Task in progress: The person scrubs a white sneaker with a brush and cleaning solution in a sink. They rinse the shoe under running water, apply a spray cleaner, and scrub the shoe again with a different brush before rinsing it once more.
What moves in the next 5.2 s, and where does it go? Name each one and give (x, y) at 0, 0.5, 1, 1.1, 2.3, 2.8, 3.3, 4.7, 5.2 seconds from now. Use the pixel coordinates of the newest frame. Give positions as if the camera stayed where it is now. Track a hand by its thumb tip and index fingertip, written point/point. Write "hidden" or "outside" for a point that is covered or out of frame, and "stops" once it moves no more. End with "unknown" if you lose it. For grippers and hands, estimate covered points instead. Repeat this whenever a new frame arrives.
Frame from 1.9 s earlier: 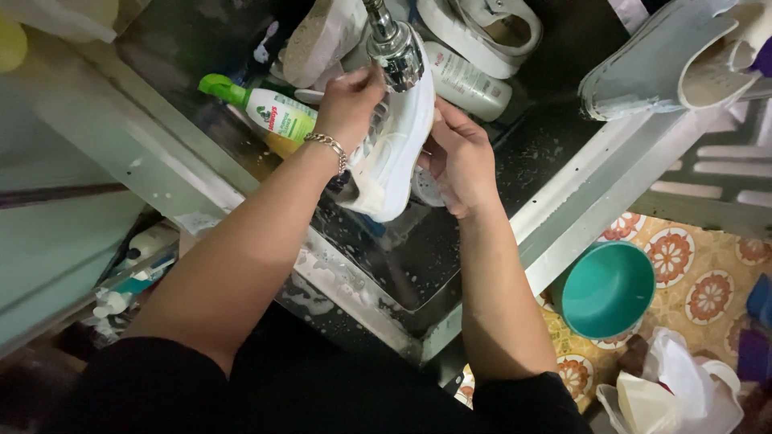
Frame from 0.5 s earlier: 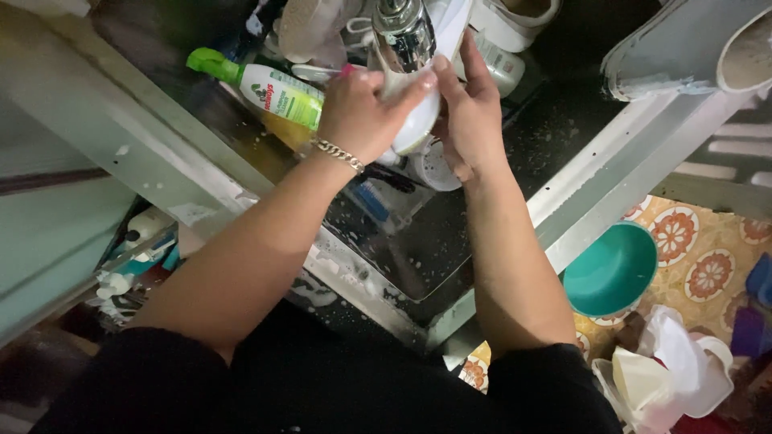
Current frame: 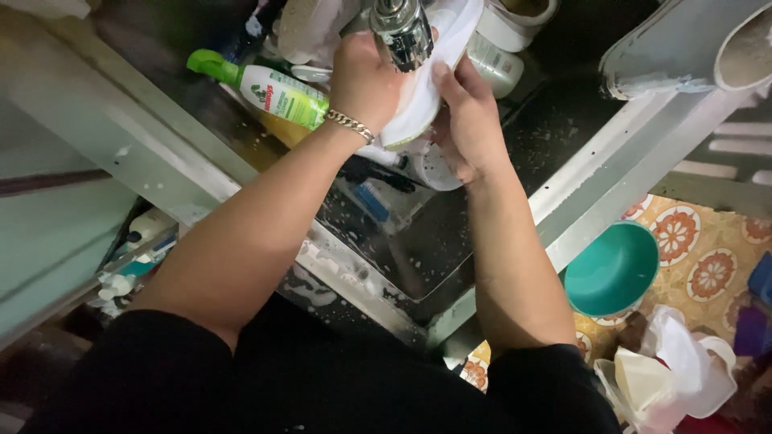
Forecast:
white lace-up sneaker: (425, 78) (441, 60) (440, 66) (435, 73) (467, 40) (473, 35) (430, 65) (387, 120) (383, 116)
left hand: (425, 32)/(391, 78) (461, 68)/(372, 31) (466, 101)/(427, 43) (461, 91)/(377, 45) (447, 43)/(425, 45) (442, 69)/(444, 47) (403, 85)/(397, 81) (394, 145)/(394, 139) (391, 128)/(387, 143)
right hand: (438, 64)/(429, 41) (453, 64)/(443, 45) (460, 62)/(433, 58) (444, 72)/(420, 65) (454, 45)/(558, 7) (450, 58)/outside (484, 9)/(477, 19) (437, 64)/(394, 62) (443, 57)/(401, 44)

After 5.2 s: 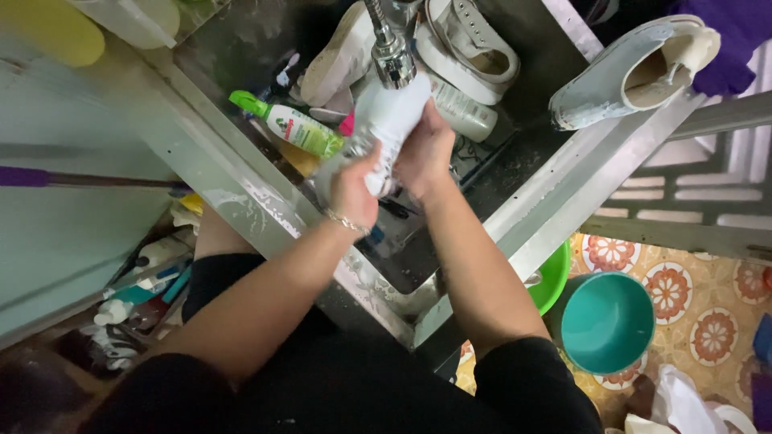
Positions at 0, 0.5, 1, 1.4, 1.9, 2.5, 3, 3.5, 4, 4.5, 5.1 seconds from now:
white lace-up sneaker: (380, 133) (283, 57) (324, 42) (305, 27) (309, 48) (301, 52) (301, 49) (308, 66) (316, 64) (319, 66) (299, 42)
white spray bottle with green trigger: (292, 125) (292, 125) (243, 108) (333, 150) (367, 181) (374, 192) (352, 180) (372, 158) (386, 143) (381, 144) (361, 159)
left hand: (386, 139)/(382, 153) (263, 61)/(276, 49) (296, 55)/(307, 50) (276, 41)/(290, 33) (281, 63)/(288, 53) (269, 80)/(281, 59) (250, 75)/(278, 55) (250, 84)/(276, 72) (257, 84)/(286, 72) (262, 79)/(293, 57) (241, 64)/(271, 36)
right hand: (426, 89)/(395, 84) (372, 122)/(373, 112) (306, 143)/(301, 130) (333, 171)/(340, 141) (354, 182)/(374, 168) (349, 162)/(378, 144) (336, 189)/(354, 165) (355, 140)/(361, 133) (352, 133)/(370, 128) (347, 135)/(369, 135) (343, 194)/(353, 135)

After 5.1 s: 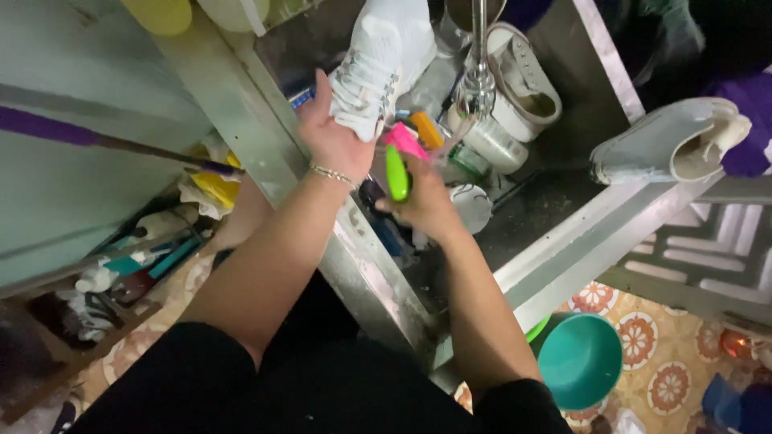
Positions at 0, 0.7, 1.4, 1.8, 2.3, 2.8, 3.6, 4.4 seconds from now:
white lace-up sneaker: (378, 66) (347, 68) (387, 81) (409, 96) (430, 145) (422, 269) (411, 282) (412, 293)
blue scrub brush with white bristles: (388, 236) (388, 236) (374, 239) (365, 227) (560, 218) (525, 250) (476, 270) (451, 295)
left hand: (321, 77)/(350, 55) (305, 80)/(335, 64) (348, 55)/(361, 55) (344, 53)/(372, 60) (382, 112)/(416, 117) (400, 238)/(424, 225) (382, 236)/(447, 244) (394, 225)/(465, 260)
right hand: (379, 210)/(397, 155) outside (383, 247)/(385, 253) (369, 226)/(376, 230) (579, 194)/(538, 182) (570, 243)/(522, 220) (478, 238)/(477, 256) (443, 268)/(449, 276)

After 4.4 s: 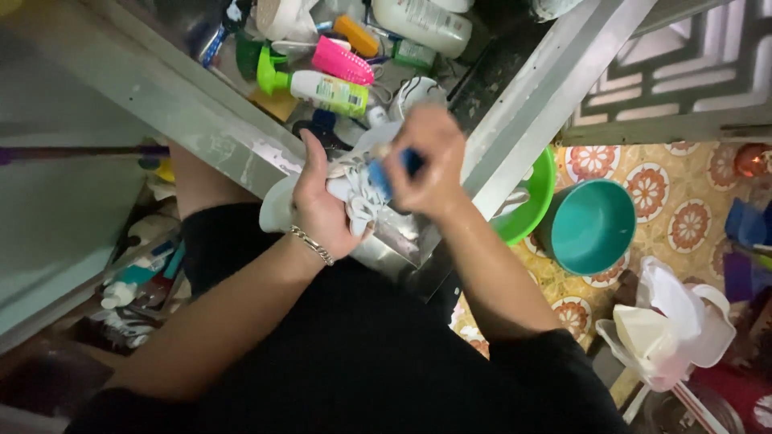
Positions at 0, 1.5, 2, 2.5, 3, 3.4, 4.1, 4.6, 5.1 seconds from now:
white lace-up sneaker: (350, 181) (355, 175) (374, 175) (377, 162) (358, 143) (347, 133) (340, 132) (350, 128) (336, 164)
blue scrub brush with white bristles: (392, 171) (414, 178) (467, 143) (449, 138) (404, 157) (428, 59) (424, 64) (421, 69) (305, 130)
left hand: (299, 113)/(396, 131) (355, 157)/(391, 145) (322, 149)/(384, 139) (259, 134)/(375, 120) (253, 118)/(366, 97) (241, 126)/(336, 103) (249, 128)/(332, 97) (251, 112)/(346, 93) (261, 109)/(330, 78)
right hand: (378, 148)/(393, 158) (401, 144)/(413, 162) (461, 106)/(464, 130) (454, 98)/(456, 117) (410, 118)/(419, 141) (438, 39)/(449, 65) (404, 99)/(415, 99) (459, 77)/(436, 73) (316, 100)/(345, 114)

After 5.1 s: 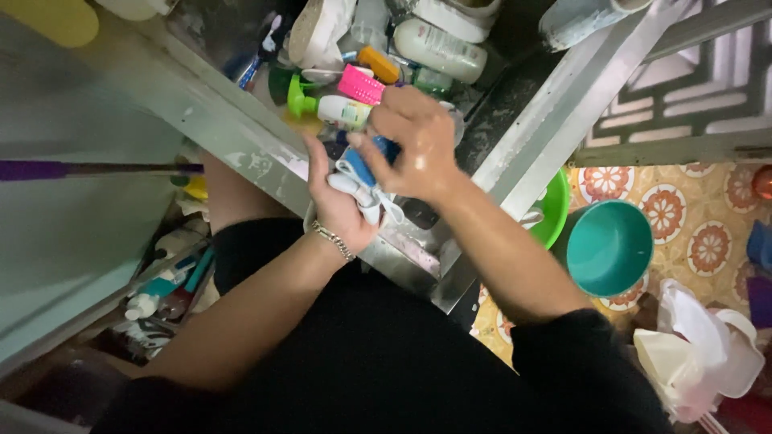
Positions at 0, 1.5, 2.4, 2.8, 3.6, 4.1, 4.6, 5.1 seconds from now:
white lace-up sneaker: (368, 187) (365, 191) (377, 159) (383, 160) (392, 149) (389, 149) (390, 154) (401, 166)
blue scrub brush with white bristles: (363, 158) (358, 161) (393, 174) (441, 152) (426, 189) (412, 189) (443, 161) (472, 134)
left hand: (305, 138)/(364, 110) (302, 146)/(371, 118) (306, 139)/(375, 115) (306, 139)/(379, 116) (312, 145)/(391, 123) (316, 147)/(399, 123) (310, 151)/(398, 124) (318, 153)/(405, 133)
right hand: (357, 131)/(380, 143) (337, 135)/(362, 150) (389, 155)/(395, 158) (465, 131)/(451, 144) (450, 150)/(443, 183) (420, 164)/(419, 175) (462, 142)/(451, 149) (486, 104)/(483, 126)

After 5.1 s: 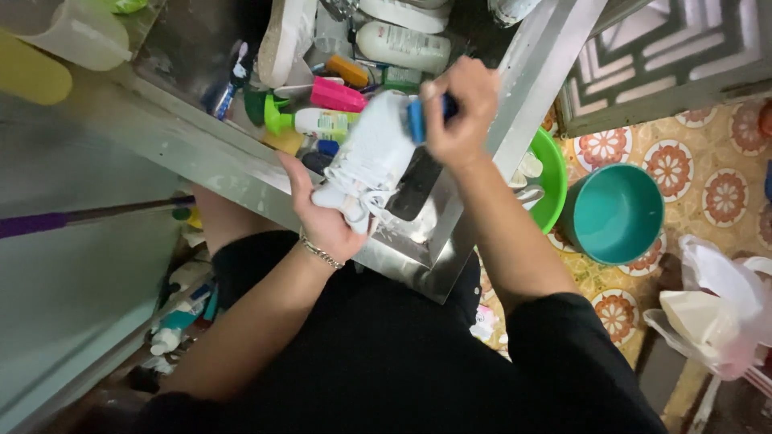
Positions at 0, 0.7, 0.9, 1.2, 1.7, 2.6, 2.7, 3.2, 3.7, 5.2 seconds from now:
white lace-up sneaker: (368, 159) (358, 170) (370, 165) (371, 168) (377, 172) (352, 185) (342, 183) (345, 175) (349, 181) (352, 164)
blue scrub brush with white bristles: (426, 116) (384, 166) (414, 112) (408, 117) (419, 113) (437, 134) (401, 168) (430, 127) (430, 136) (389, 142)
left hand: (283, 160)/(368, 127) (284, 158)/(372, 124) (285, 161)/(354, 122) (284, 160)/(370, 125) (308, 172)/(390, 140) (423, 233)/(401, 191) (431, 230)/(417, 190) (412, 218)/(399, 178) (413, 227)/(402, 188) (402, 226)/(395, 212)
right hand: (430, 85)/(436, 107) (371, 143)/(390, 154) (415, 81)/(419, 94) (406, 90)/(411, 99) (406, 82)/(425, 99) (439, 108)/(446, 127) (396, 138)/(406, 157) (440, 101)/(443, 121) (432, 106)/(436, 131) (392, 188)/(381, 157)

